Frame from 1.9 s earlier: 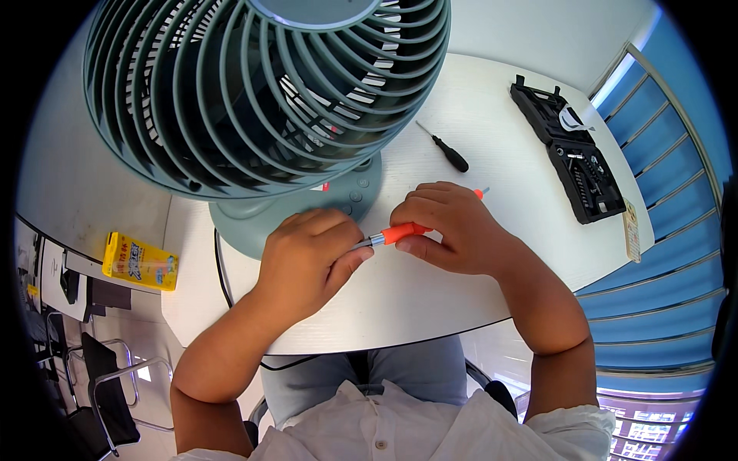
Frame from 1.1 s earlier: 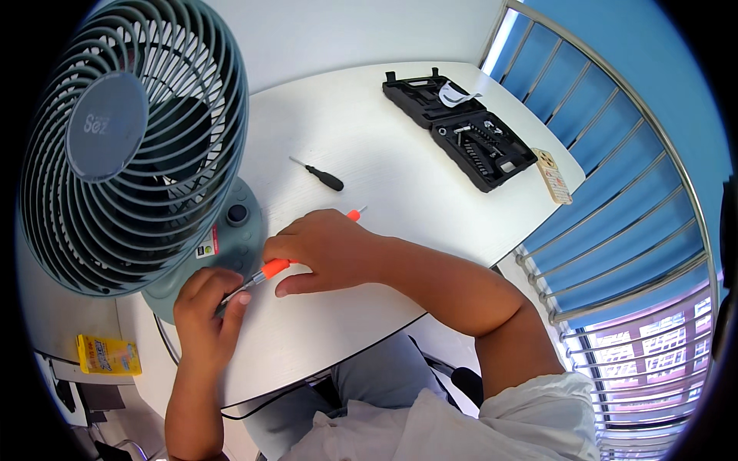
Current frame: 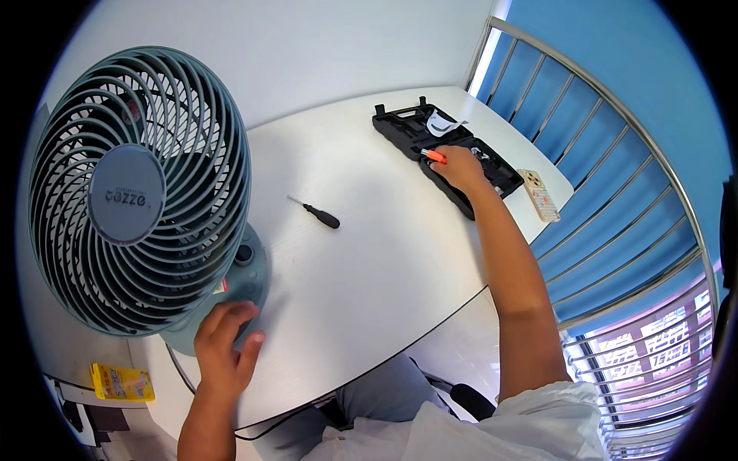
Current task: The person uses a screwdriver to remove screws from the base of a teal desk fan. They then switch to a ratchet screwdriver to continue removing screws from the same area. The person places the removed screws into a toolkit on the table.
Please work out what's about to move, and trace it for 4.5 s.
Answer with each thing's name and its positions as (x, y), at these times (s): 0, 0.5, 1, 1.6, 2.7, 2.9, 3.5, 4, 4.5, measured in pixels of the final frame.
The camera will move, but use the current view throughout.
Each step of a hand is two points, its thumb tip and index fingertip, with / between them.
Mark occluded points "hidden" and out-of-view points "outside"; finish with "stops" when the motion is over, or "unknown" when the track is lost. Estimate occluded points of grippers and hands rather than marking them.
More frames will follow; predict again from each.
orange flexible screwdriver extension shaft: (458, 168) (427, 163) (292, 305) (297, 297) (286, 304) (281, 303) (284, 296) (296, 287) (298, 288)
small silver socket: (431, 165) (398, 175) (245, 326) (240, 327) (238, 336) (240, 331) (229, 338) (238, 323) (241, 317)
left hand: (262, 334)/(250, 315) (263, 332)/(252, 314) (269, 327)/(268, 314) (250, 332)/(259, 314) (270, 335)/(248, 313) (275, 340)/(241, 307) (273, 336)/(248, 318) (258, 319)/(249, 313) (264, 320)/(245, 301)
right hand: (438, 165)/(441, 160) (418, 171)/(415, 168) (287, 314)/(260, 304) (293, 309)/(279, 298) (278, 317)/(268, 308) (276, 314)/(265, 305) (280, 310)/(263, 300) (282, 305)/(267, 295) (282, 308)/(269, 295)

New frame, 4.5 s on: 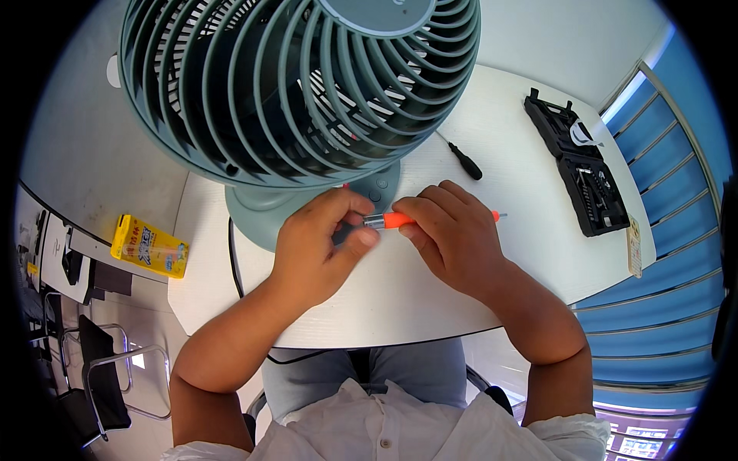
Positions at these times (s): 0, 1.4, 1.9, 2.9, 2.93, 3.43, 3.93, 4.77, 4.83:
orange flexible screwdriver extension shaft: (436, 218) (422, 229) (422, 222) (420, 235) (419, 235) (414, 240) (417, 239) (452, 208) (472, 196)
small silver socket: (368, 221) (372, 230) (369, 228) (422, 254) (421, 255) (399, 265) (397, 262) hidden hidden
left hand: (377, 238)/(366, 208) (379, 241)/(370, 220) (382, 243)/(370, 218) (412, 288)/(379, 227) (411, 289)/(379, 230) (406, 284)/(384, 251) (396, 274)/(388, 249) (382, 276)/(374, 225) (377, 273)/(367, 219)
right hand: (404, 233)/(402, 211) (398, 242)/(402, 216) (396, 248)/(399, 221) (433, 234)/(415, 229) (432, 235)/(415, 229) (421, 241)/(411, 231) (416, 237)/(408, 232) (406, 235)/(414, 210) (441, 200)/(449, 182)

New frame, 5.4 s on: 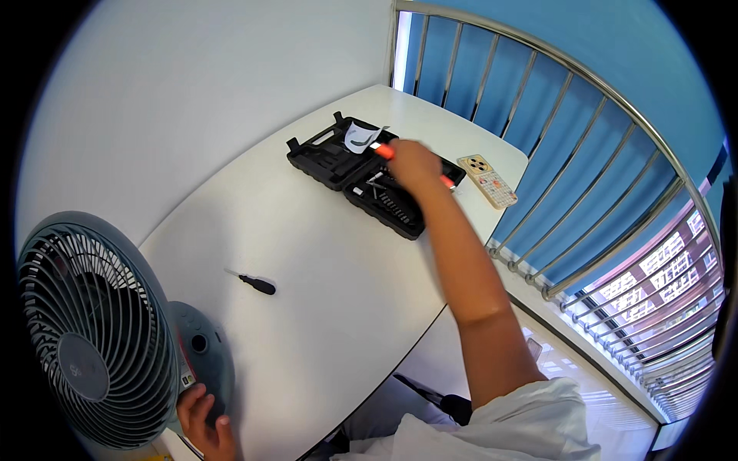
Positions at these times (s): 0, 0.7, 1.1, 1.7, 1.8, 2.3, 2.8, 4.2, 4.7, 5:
orange flexible screwdriver extension shaft: (414, 166) (430, 155) (423, 152) (413, 204) (415, 209) (282, 369) (227, 386) (243, 356) (249, 356) (243, 380)
small silver socket: hidden hidden (393, 152) (379, 215) (378, 222) (259, 380) (221, 403) (223, 392) (220, 392) (215, 400)
left hand: (224, 416)/(206, 396) (228, 420)/(213, 402) (227, 419)/(214, 401) (230, 414)/(217, 397) (230, 413)/(218, 396) (237, 404)/(231, 388) (222, 410)/(226, 395) (234, 395)/(220, 384) (229, 393)/(218, 383) (214, 398)/(220, 389)
right hand: (397, 163)/(396, 158) (421, 157)/(419, 150) (398, 160)/(396, 144) (380, 226)/(368, 209) (377, 237)/(365, 219) (269, 396)/(256, 376) (231, 416)/(214, 393) (240, 379)/(227, 366) (239, 382)/(230, 371) (236, 407)/(221, 394)

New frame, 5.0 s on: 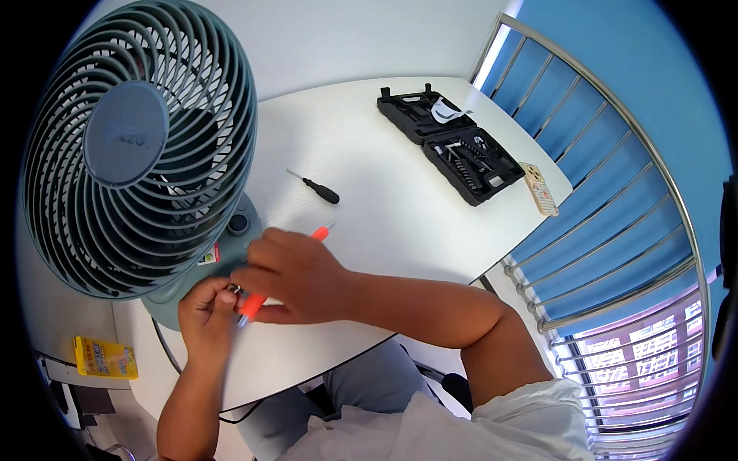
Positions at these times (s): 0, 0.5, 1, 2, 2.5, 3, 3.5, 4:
orange flexible screwdriver extension shaft: (284, 273) (330, 209) (310, 220) (305, 249) (307, 249) (310, 255) (308, 282) (317, 280)
left hand: (234, 287)/(241, 282) (240, 292)/(236, 278) (240, 299)/(239, 283) (249, 293)/(233, 281) (249, 295)/(232, 281) (244, 293)/(239, 283) (246, 297)/(239, 283) (239, 296)/(236, 277)
right hand: (258, 305)/(252, 281) (380, 166)/(337, 174) (355, 181)/(321, 188) (348, 267)/(321, 221) (321, 246)/(322, 224) (325, 254)/(319, 237) (344, 319)/(324, 269) (357, 343)/(332, 272)

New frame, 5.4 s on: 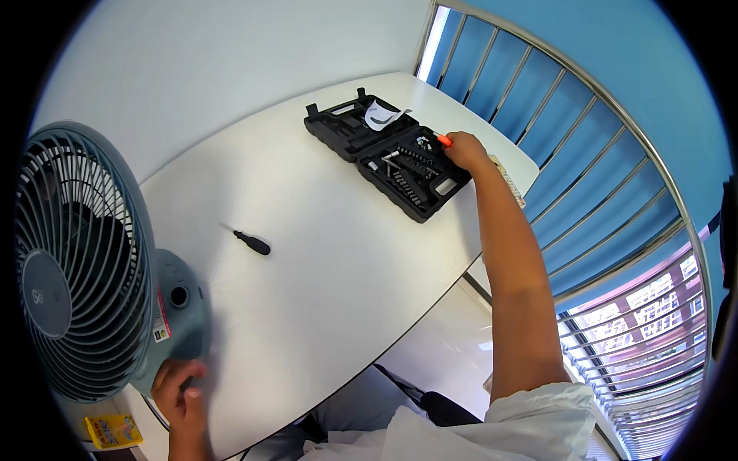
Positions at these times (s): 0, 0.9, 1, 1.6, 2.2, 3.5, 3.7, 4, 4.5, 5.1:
orange flexible screwdriver extension shaft: (457, 148) (437, 148) (429, 150) (227, 368) (223, 333) (225, 354) (225, 359) (220, 332) (227, 341) (231, 335)
small silver socket: hidden (407, 139) (397, 143) (296, 243) (196, 366) hidden hidden (187, 370) (199, 377) (203, 378)
left hand: (197, 389)/(192, 363) (201, 392)/(198, 372) (201, 392)/(199, 373) (207, 374)/(213, 366) (196, 373)/(195, 361) (213, 375)/(194, 374) (215, 388)/(197, 376) (200, 374)/(181, 361) (218, 392)/(185, 371) (223, 388)/(197, 378)
right hand: (448, 151)/(445, 146) (409, 145)/(406, 138) (400, 151)/(395, 144) (224, 379)/(206, 373) (217, 359)/(207, 344) (215, 378)/(212, 363) (220, 380)/(210, 367) (210, 366)/(210, 342) (219, 369)/(213, 353) (227, 363)/(216, 350)

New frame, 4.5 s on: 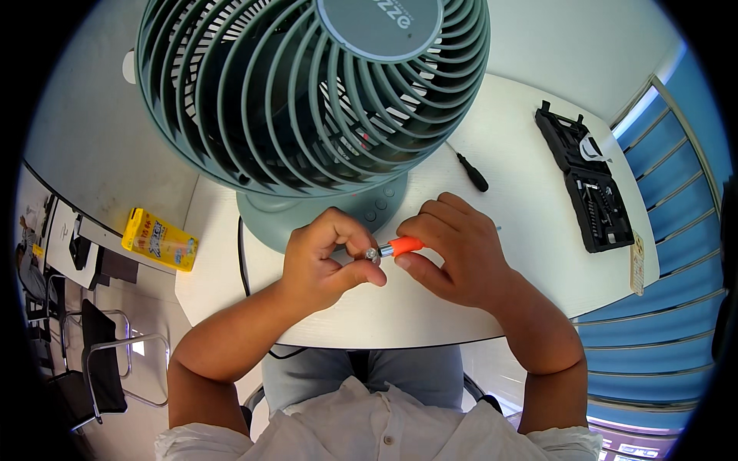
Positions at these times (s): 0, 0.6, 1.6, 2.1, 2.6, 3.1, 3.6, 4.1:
orange flexible screwdriver extension shaft: (438, 239) (447, 235) (429, 261) (534, 202) (626, 212) (610, 220) (600, 200) (623, 211)
left hand: (385, 281)/(359, 239) (392, 280)/(367, 253) (389, 277)/(363, 233) (372, 273)/(360, 208) (369, 265)/(366, 227) (366, 269)/(364, 231) (361, 264)/(358, 230) (362, 264)/(361, 231)
right hand: (402, 259)/(411, 241) (412, 258)/(419, 240) (401, 273)/(388, 248) (519, 193)/(514, 183) (612, 208)/(616, 202) (591, 212)/(598, 202) (586, 197)/(598, 191) (610, 207)/(615, 200)

